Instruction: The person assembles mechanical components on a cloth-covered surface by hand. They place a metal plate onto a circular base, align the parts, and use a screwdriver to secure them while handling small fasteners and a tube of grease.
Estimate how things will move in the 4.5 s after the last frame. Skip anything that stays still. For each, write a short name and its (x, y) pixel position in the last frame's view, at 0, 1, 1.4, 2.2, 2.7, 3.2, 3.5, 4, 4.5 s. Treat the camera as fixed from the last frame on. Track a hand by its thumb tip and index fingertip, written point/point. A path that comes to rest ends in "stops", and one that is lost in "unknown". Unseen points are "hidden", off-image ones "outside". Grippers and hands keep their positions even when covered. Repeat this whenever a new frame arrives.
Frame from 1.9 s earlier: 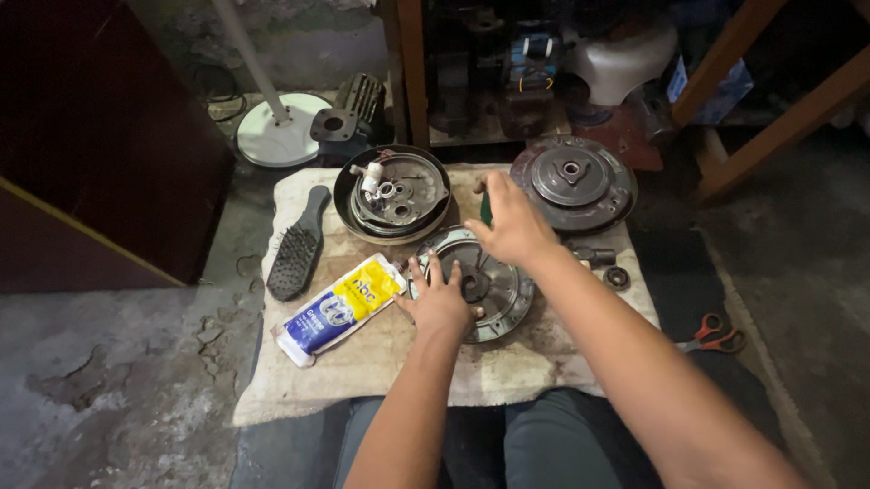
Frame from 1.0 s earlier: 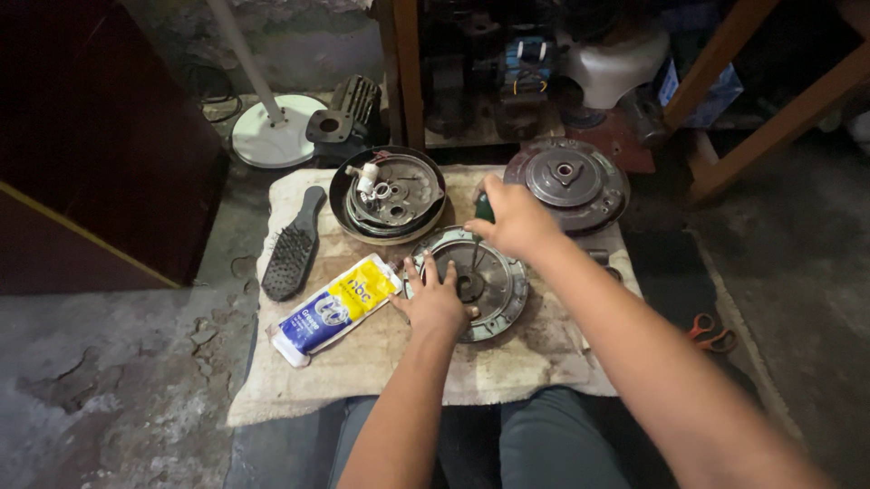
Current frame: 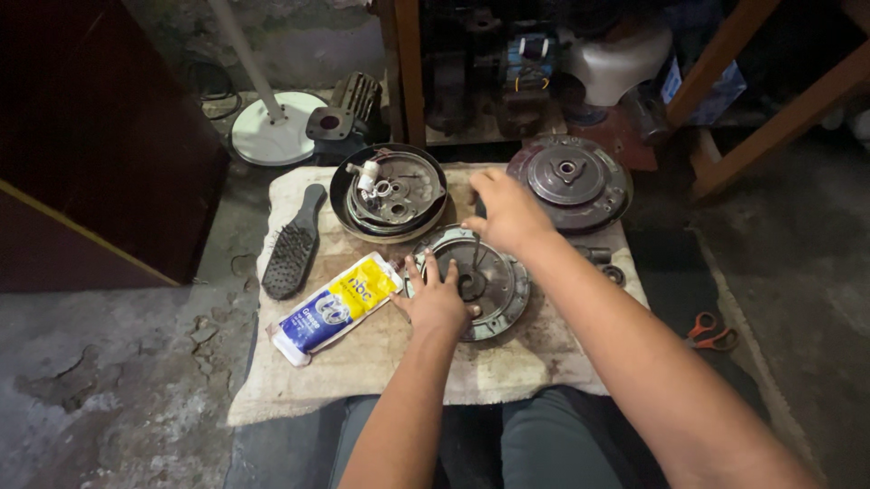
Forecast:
right hand: (468, 225)/(475, 184) (471, 221)/(480, 188) (470, 224)/(477, 193) (468, 227)/(493, 204) (464, 220)/(473, 191) (471, 218)/(477, 187) (474, 222)/(470, 198) (467, 223)/(469, 191) (479, 215)/(496, 190)

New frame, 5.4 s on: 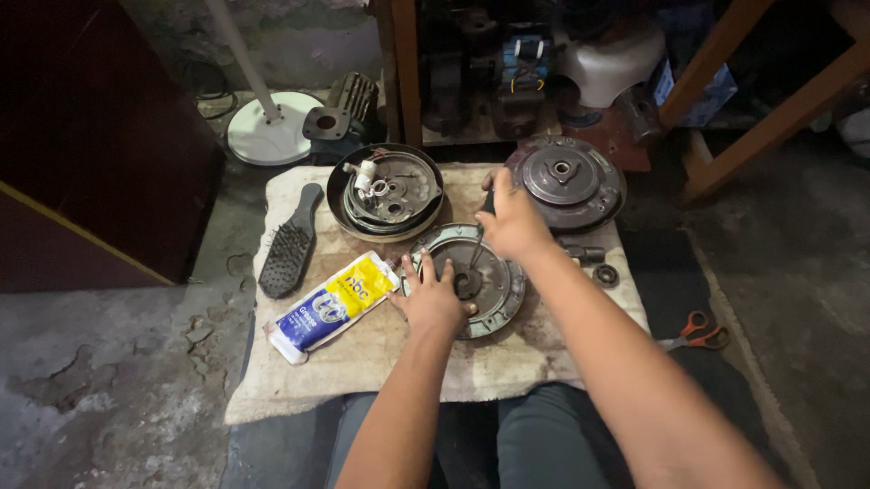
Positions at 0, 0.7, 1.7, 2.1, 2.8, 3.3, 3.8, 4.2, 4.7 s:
green-handled screwdriver: (487, 217) (487, 220) (490, 250) (487, 253) (475, 247) stops
right hand: (480, 214)/(494, 182) (473, 225)/(476, 198) (484, 258)/(481, 237) (480, 262)/(470, 236) (457, 247)/(467, 221) (456, 250)/(458, 216) (461, 249)/(463, 216) (456, 248)/(459, 209) (462, 246)/(453, 213)

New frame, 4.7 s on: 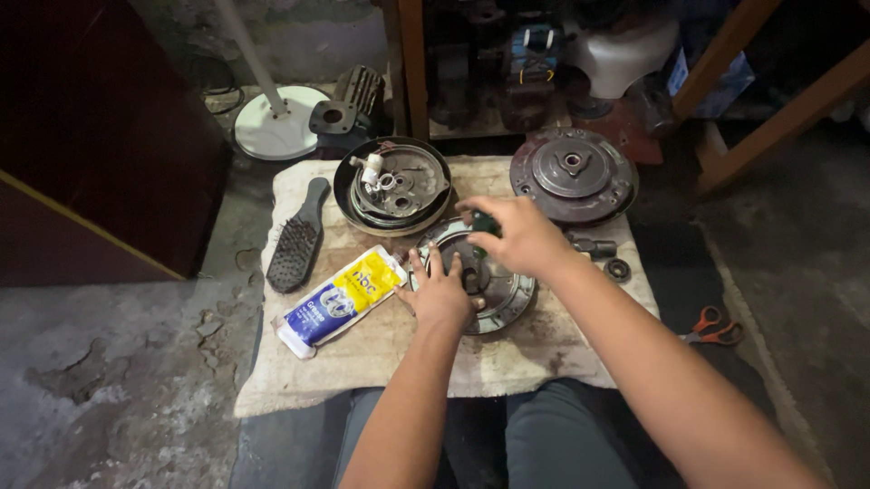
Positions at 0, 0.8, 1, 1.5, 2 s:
right hand: (470, 240)/(461, 206) (463, 249)/(473, 217) (468, 249)/(463, 215) (475, 248)/(476, 215) (471, 248)/(462, 224)

